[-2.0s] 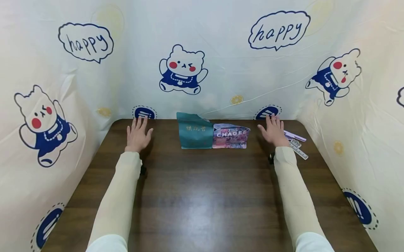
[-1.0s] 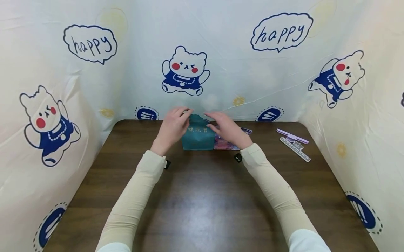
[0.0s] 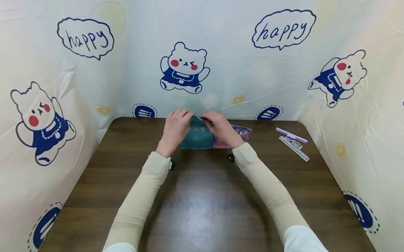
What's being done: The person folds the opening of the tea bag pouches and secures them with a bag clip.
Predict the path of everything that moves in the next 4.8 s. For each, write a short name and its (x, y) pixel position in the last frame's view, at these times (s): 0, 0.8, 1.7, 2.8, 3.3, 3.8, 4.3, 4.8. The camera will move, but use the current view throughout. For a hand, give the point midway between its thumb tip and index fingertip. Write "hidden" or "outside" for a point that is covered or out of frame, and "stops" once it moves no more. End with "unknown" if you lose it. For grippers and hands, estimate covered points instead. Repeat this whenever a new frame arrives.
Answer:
teal tea pouch: (197, 134) (198, 145) (199, 149) stops
left hand: (187, 117) (190, 124) (190, 130) (201, 137) stops
right hand: (195, 120) (197, 128) (199, 135) (205, 139) (205, 138) stops

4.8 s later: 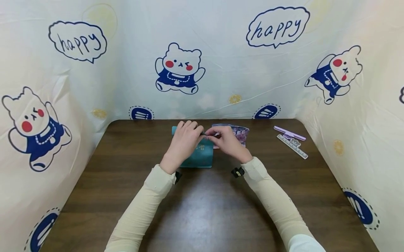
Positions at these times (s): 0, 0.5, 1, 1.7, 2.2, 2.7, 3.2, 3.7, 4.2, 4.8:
left hand: (198, 135) (198, 136) (197, 136) (189, 136) (190, 135) (190, 135) (194, 137) stops

